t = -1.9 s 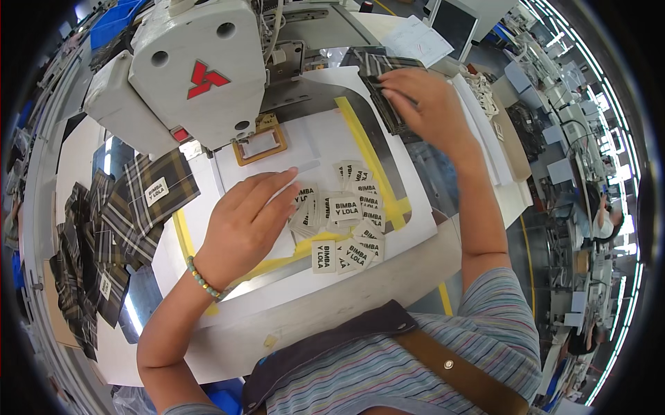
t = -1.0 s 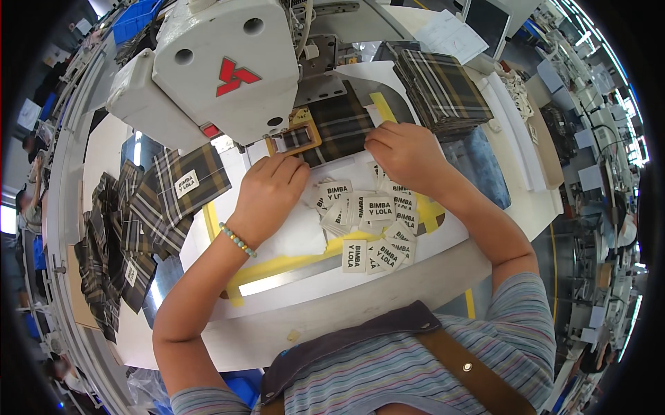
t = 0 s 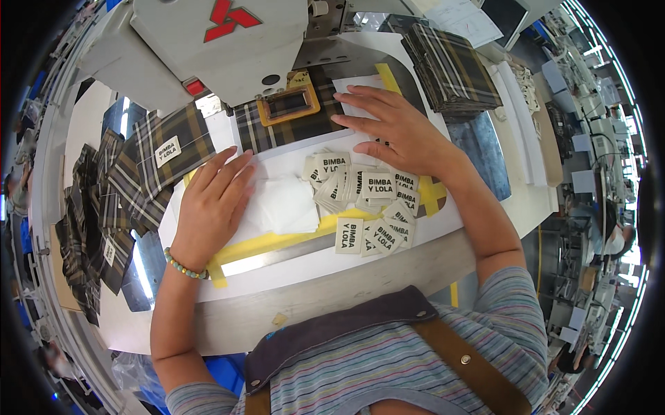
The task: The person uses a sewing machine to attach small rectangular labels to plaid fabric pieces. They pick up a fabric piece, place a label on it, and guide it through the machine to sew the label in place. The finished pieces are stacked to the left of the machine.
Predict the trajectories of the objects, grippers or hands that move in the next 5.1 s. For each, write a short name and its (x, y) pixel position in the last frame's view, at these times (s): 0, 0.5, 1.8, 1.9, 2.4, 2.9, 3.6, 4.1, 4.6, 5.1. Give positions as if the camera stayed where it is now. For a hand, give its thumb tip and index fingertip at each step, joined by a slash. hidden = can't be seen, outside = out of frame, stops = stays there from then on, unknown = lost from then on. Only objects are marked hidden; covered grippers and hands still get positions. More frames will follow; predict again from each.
BIMBA Y LOLA label: (380, 186) (380, 186) (380, 186) (380, 186) (380, 186) (380, 186) (380, 186) (380, 186) (349, 143) (307, 162)
small bunch of BIMBA Y LOLA labels: (366, 237) (366, 237) (366, 237) (366, 237) (375, 237) (384, 240) (385, 175) (365, 170) stops
left hand: (242, 190)/(250, 162) (244, 188)/(250, 165) (240, 185)/(245, 165) (237, 186)/(243, 166) (236, 185)/(245, 166) (237, 188)/(246, 167) (238, 191)/(246, 169) (240, 190)/(246, 171) (240, 182)/(245, 162) (298, 164)/(298, 168)
right hand: (354, 150)/(339, 125) (365, 148)/(344, 126) (390, 206)/(356, 142) (390, 219)/(359, 158) (382, 249)/(365, 228) (374, 240)/(382, 222) (358, 184)/(359, 115) (365, 129)/(361, 108) (335, 145)/(334, 136) (337, 130)/(335, 113)

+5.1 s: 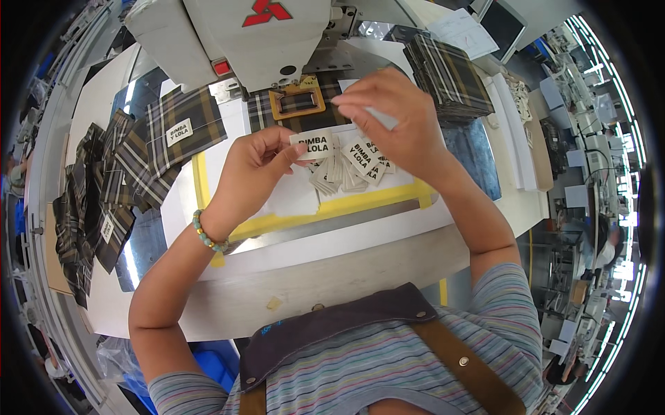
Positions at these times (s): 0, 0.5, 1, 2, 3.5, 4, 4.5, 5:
BIMBA Y LOLA label: (313, 145) (319, 106) (297, 103) stops
left hand: (303, 149)/(303, 154) (276, 129)/(276, 117) (274, 141)/(284, 118) (274, 141)/(289, 113) (272, 137)/(275, 121) (260, 135)/(265, 115) (256, 141)/(262, 117) (256, 143)/(262, 120)
right hand: (342, 117)/(341, 102) (327, 99)/(326, 97) (299, 98)/(304, 91) (309, 97)/(306, 90) (316, 121)/(289, 114) (312, 114)/(290, 113) stops

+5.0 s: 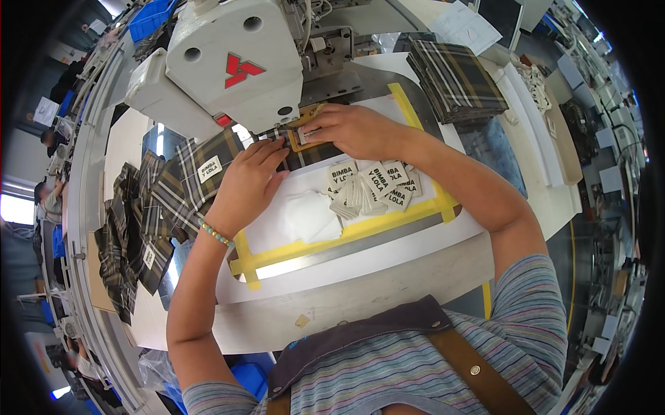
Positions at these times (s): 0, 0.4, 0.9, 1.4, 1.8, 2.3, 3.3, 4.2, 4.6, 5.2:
plaid fabric piece: (306, 147) (306, 147) (306, 147) (306, 147) (306, 147) (306, 147) (306, 147) (303, 127) (315, 125) (303, 149)
BIMBA Y LOLA label: (311, 134) (309, 127) (305, 124) (305, 124) (304, 126) (303, 126) (298, 123) (299, 124) (316, 126) (311, 149)
left hand: (281, 174)/(284, 152) (273, 181)/(276, 156) (249, 189)/(255, 167) (280, 177)/(290, 159) (293, 158)/(302, 133) (294, 157)/(304, 133) (288, 149)/(299, 126) (265, 161)/(257, 140) (278, 148)/(272, 146) (220, 176)/(214, 175)
right hand: (332, 140)/(311, 139) (329, 131)/(306, 135) (354, 95)/(329, 85) (365, 97)/(350, 93) (379, 94)/(363, 90) (379, 95)/(363, 91) (379, 97)/(365, 93) (352, 144)/(346, 126) (356, 149)/(363, 136) (350, 171)/(350, 166)

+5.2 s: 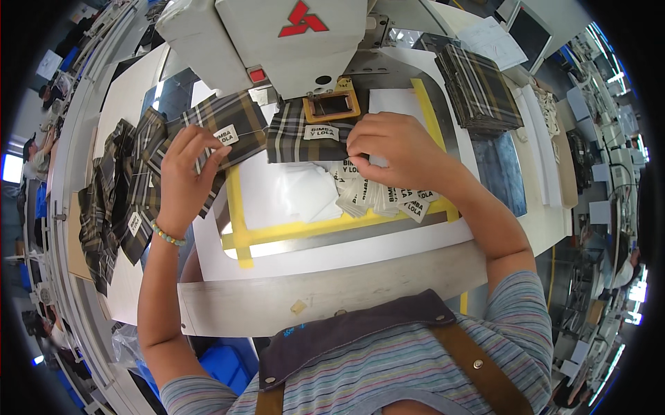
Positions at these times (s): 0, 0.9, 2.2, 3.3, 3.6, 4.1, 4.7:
plaid fabric piece: (315, 132) (220, 127) stops
BIMBA Y LOLA label: (321, 133) (220, 129) stops
thin white backing sheet: hidden (308, 187) (340, 165) (343, 132) (338, 115) (332, 113) (329, 109)
left hand: (222, 149)/(216, 147) (191, 143)/(169, 115) (337, 171)/(323, 158) (310, 154)/(314, 133) (336, 175)/(335, 130) (326, 173)/(321, 125) (329, 180)/(323, 130)
right hand: (358, 161)/(360, 156) (358, 152)/(359, 148) (327, 178)/(319, 159) (370, 120)/(370, 118) (358, 96)/(357, 95) (360, 146)/(351, 118) (347, 147)/(340, 117)

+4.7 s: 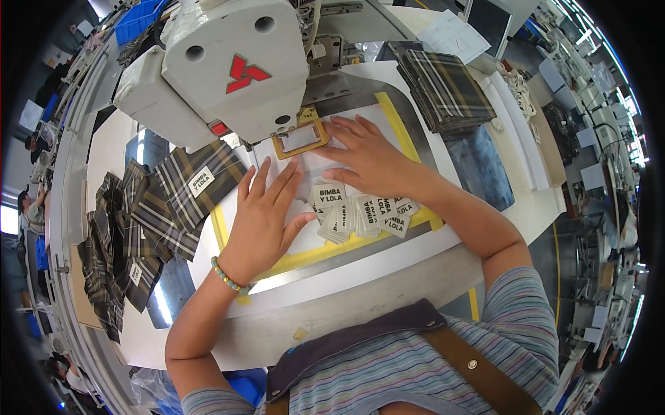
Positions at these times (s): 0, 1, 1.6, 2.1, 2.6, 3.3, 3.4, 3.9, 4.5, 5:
plaid fabric piece: (449, 86) (449, 86) (449, 86) (449, 86) (449, 86) (449, 86) (449, 86) (449, 86) (444, 82) (435, 80)
left hand: (311, 216)/(297, 169) (318, 203)/(297, 152) (321, 202)/(297, 152) (332, 203)/(309, 153) (330, 207)/(302, 156) (334, 209)/(299, 153) (334, 207)/(300, 152) (326, 197)/(300, 148) (327, 225)/(323, 175) (324, 213)/(330, 189)
right hand: (324, 180)/(313, 151) (403, 104)/(403, 87) (453, 118)/(449, 100) (458, 115)/(452, 103) (457, 116)/(452, 103) (457, 116)/(452, 102) (456, 116)/(452, 102) (457, 112)/(454, 103) (457, 106)/(458, 103) (433, 80)/(435, 73)

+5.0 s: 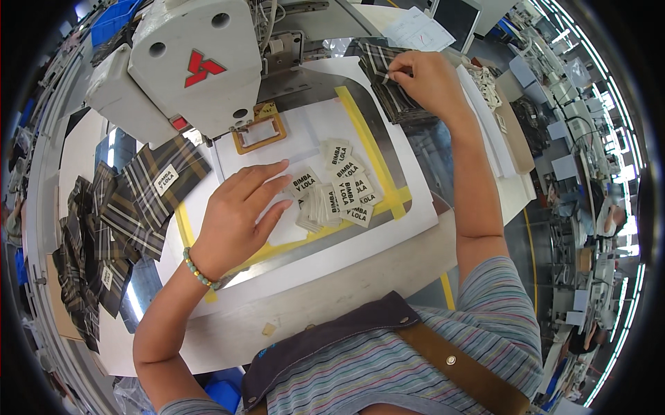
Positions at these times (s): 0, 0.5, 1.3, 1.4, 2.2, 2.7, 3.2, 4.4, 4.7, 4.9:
plaid fabric piece: (395, 75) (348, 85) (304, 112) (286, 122) (262, 140) stops
BIMBA Y LOLA label: (303, 183) (303, 183) (303, 183) (303, 183) (303, 183) (303, 183) (303, 183) (274, 172) (261, 171) (265, 171)
left hand: (281, 206)/(285, 182) (296, 164)/(302, 150) (274, 167)/(282, 157) (258, 173)/(267, 162) (225, 208)/(232, 181) (216, 203)/(219, 192) (224, 207)/(228, 188) (262, 197)/(257, 169) (265, 175)/(263, 170) (264, 175)/(264, 173)
right hand: (392, 74)/(395, 68) (324, 123)/(320, 119) (343, 129)/(338, 127) (331, 135)/(325, 132) (326, 165)/(307, 144) (331, 168)/(312, 147) (332, 170)/(313, 146) (302, 157)/(302, 153) (296, 160)/(287, 152) (294, 165)/(287, 158)

